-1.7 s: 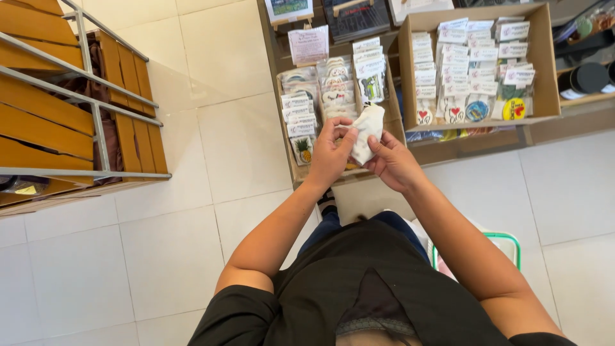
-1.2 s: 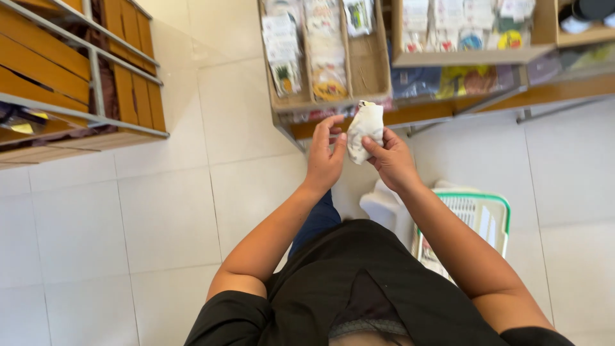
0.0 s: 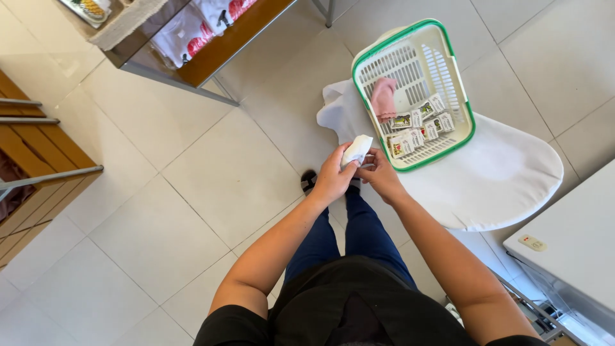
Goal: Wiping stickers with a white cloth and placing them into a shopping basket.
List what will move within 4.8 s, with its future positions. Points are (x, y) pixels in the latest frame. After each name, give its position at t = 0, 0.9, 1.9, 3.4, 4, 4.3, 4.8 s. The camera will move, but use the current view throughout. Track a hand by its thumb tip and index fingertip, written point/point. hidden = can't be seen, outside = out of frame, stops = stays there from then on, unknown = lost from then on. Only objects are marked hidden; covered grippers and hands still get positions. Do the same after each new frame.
white cloth: (357, 151) (381, 135) (374, 143) (283, 228) (238, 233) (220, 218) (223, 143)
green-yellow sticker packet with white header: (414, 138) (401, 135) (412, 113) (325, 215) (253, 219) (239, 220) (237, 148)
left hand: (359, 164)/(353, 143) (385, 146)/(378, 130) (377, 153)/(369, 139) (277, 234)/(271, 209) (234, 246)/(230, 227) (212, 231)/(215, 212) (221, 151)/(230, 141)
right hand: (352, 170)/(363, 151) (401, 131)/(406, 127) (409, 117)/(410, 116) (336, 190)/(319, 198) (263, 194)/(249, 205) (248, 187)/(231, 201) (252, 107)/(230, 131)

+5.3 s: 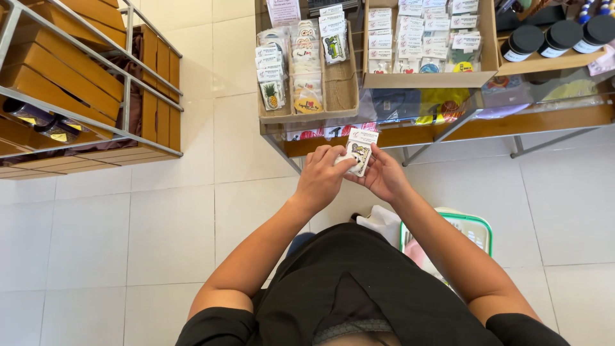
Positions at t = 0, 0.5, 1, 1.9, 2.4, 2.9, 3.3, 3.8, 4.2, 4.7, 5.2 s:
white cloth: (343, 161) (325, 120) (318, 126) (301, 89) (306, 79) (297, 10) (320, 15) (318, 16) (319, 20) (318, 18) (306, 14)
green-yellow sticker packet with white header: (359, 154) (366, 129) (338, 116) (334, 59) (324, 54) (324, 49) (324, 49) (324, 49) (324, 49) (325, 51) (327, 53)
left hand: (345, 165)/(354, 163) (328, 130)/(327, 111) (323, 115)/(328, 99) (294, 91)/(299, 76) (301, 80)/(305, 66) (295, 21)/(299, 1) (311, 25)/(322, 17) (304, 22)/(320, 18) (306, 27)/(322, 23) (305, 25)/(321, 22) (296, 25)/(308, 13)
right hand: (375, 144)/(364, 147) (368, 131)/(368, 124) (341, 118)/(348, 112) (340, 62)/(343, 61) (328, 64)/(337, 51) (333, 83)/(339, 84) (333, 82)/(338, 83) (332, 81)/(336, 81) (332, 78)/(334, 79) (334, 79)/(338, 76) (333, 75)/(338, 75)

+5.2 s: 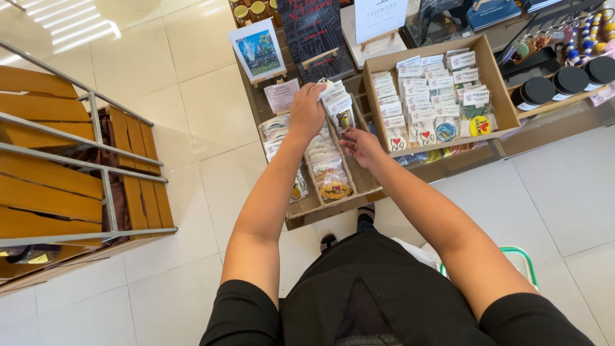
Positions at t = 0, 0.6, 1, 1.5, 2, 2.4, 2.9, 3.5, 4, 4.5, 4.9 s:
white cloth: (324, 87) (323, 150) (362, 246) (426, 328) outside outside (463, 341) (463, 307) (460, 306) (459, 307) (455, 305)
small green-yellow sticker packet: hidden hidden hidden (475, 299) (475, 299) (475, 299) (475, 299) (475, 299) (481, 290) (477, 286) (482, 286)
left hand: (314, 101)/(325, 86) (313, 160)/(317, 140) (376, 250)/(370, 228) (430, 332)/(430, 313) outside/(437, 336) outside (463, 343)/(467, 331) (463, 310)/(463, 298) (460, 309)/(461, 297) (459, 308)/(459, 298) (455, 306)/(455, 296)
right hand: (349, 133)/(351, 128) (349, 171)/(345, 161) (374, 240)/(366, 222) (425, 318)/(420, 305) (431, 344)/(428, 331) outside/(452, 339) (469, 321)/(469, 319) (462, 290)/(465, 290) (473, 287)/(474, 288) (461, 277)/(471, 284) (468, 277)/(481, 283)

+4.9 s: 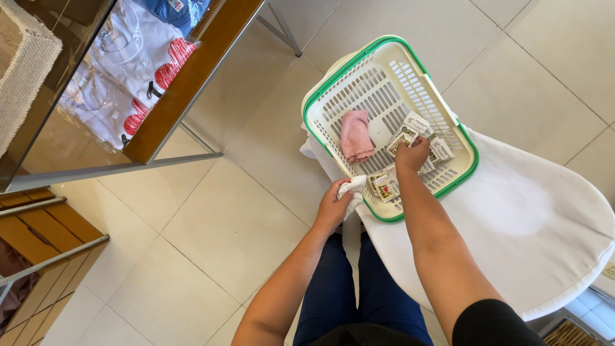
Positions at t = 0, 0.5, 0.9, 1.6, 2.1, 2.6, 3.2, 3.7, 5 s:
white cloth: (353, 192) (349, 192) (346, 203) (303, 301) outside outside outside outside outside
small green-yellow sticker packet: (399, 144) (401, 139) (391, 148) outside outside outside outside outside outside
green-yellow sticker packet with white header: (414, 129) (402, 128) (400, 127) outside outside outside outside outside outside
left hand: (351, 193)/(351, 180) (347, 194)/(347, 181) (345, 207)/(344, 191) (311, 308)/(299, 282) outside outside outside outside outside
right hand: (400, 141)/(417, 139) (398, 142)/(413, 140) (391, 136)/(402, 135) (370, 285)/(372, 260) outside outside outside (42, 294)/(48, 255) outside

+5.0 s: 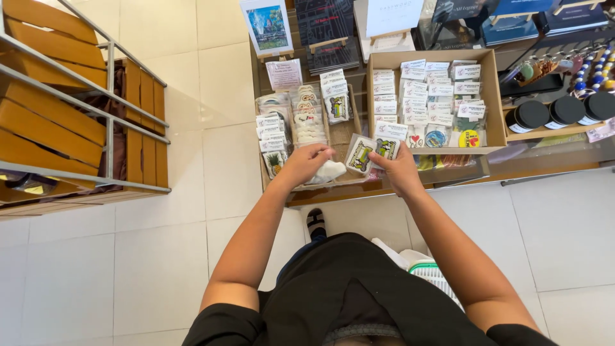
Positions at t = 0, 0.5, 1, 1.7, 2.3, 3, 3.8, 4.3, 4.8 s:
white cloth: (328, 171) (323, 148) (336, 132) (333, 138) (324, 135) (339, 171) (362, 226) (310, 239) (295, 284)
small green-yellow sticker packet: (360, 155) (336, 134) (340, 115) (336, 114) stops
green-yellow sticker packet with white header: (387, 142) (358, 125) (357, 102) (356, 99) (370, 101) (345, 140) (360, 225) (352, 236) (317, 255)
left hand: (333, 152)/(335, 152) (328, 133)/(329, 130) (334, 116)/(332, 116) (329, 122)/(329, 121) (324, 117)/(330, 119) (333, 170)/(348, 162) (347, 235)/(363, 219) (305, 250)/(314, 234) (285, 286)/(300, 281)
right hand: (367, 152)/(383, 143) (344, 136)/(357, 127) (347, 110)/(358, 100) (349, 104)/(356, 97) (361, 106)/(368, 101) (370, 129)/(344, 130) (381, 217)/(362, 210) (369, 226)/(355, 227) (343, 239)/(303, 237)

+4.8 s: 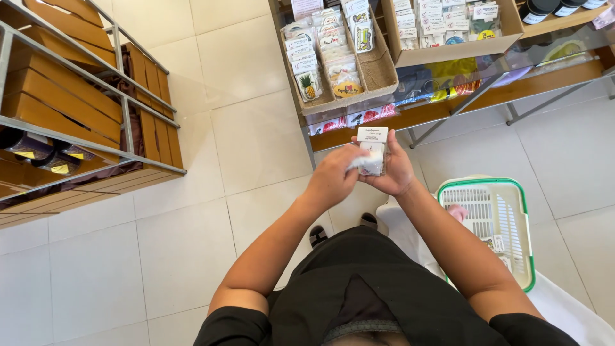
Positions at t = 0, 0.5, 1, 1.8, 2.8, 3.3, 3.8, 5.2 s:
white cloth: (364, 161) (369, 138) (417, 137) (394, 128) (345, 53) (341, 47) (346, 59) (350, 40)
green-yellow sticker packet with white header: (372, 151) (375, 154) (405, 131) (426, 109) (371, 88) (375, 59) (363, 47) (362, 41)
left hand: (354, 165)/(368, 155) (358, 148)/(374, 135) (406, 142)/(423, 135) (392, 129)/(390, 113) (341, 58)/(354, 37) (341, 43)/(349, 33) (353, 42)/(353, 38) (346, 24)/(348, 21)
right hand: (397, 128)/(355, 137) (401, 126)/(363, 140) (429, 109)/(390, 121) (440, 92)/(417, 94) (369, 86)/(378, 64) (375, 55)/(377, 47) (369, 53)/(369, 46) (369, 45)/(368, 27)

